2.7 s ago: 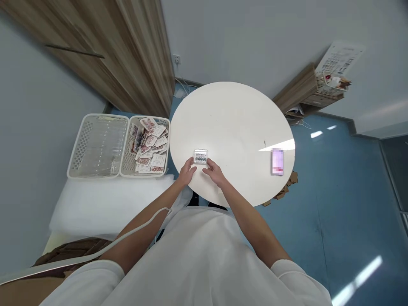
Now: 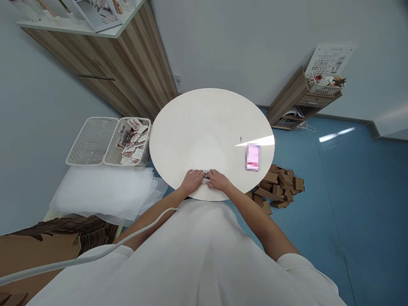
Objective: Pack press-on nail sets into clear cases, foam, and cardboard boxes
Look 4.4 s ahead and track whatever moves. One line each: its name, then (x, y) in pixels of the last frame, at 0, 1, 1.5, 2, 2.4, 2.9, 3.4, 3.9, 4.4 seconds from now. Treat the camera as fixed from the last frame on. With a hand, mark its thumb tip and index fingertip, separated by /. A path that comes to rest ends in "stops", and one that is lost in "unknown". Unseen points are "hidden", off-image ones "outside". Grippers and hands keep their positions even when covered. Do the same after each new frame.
left hand: (201, 183)/(207, 175) (204, 183)/(206, 180) (204, 174)/(201, 178) (199, 173)/(197, 176) (197, 173)/(198, 170) (202, 183)/(207, 174) (203, 189)/(207, 182) (200, 179)/(202, 178) (196, 176)/(194, 177)
right hand: (208, 183)/(206, 177) (218, 184)/(213, 180) (219, 173)/(216, 176) (218, 172)/(216, 175) (219, 172)/(216, 168) (213, 184)/(210, 178) (214, 191)/(212, 183) (217, 181)/(216, 178) (218, 174)/(218, 172)

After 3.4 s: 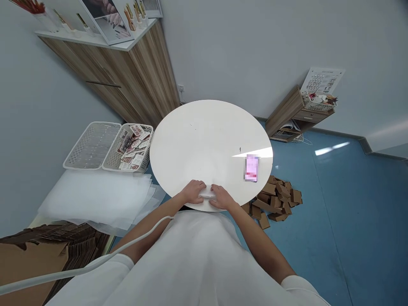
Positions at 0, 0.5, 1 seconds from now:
clear case of press-on nails: (207, 193) (207, 187) (209, 183)
left hand: (201, 199)/(206, 192) (198, 189)/(201, 187) (195, 185)/(193, 186)
right hand: (212, 202)/(210, 193) (216, 191)/(214, 188) (217, 184)/(217, 182)

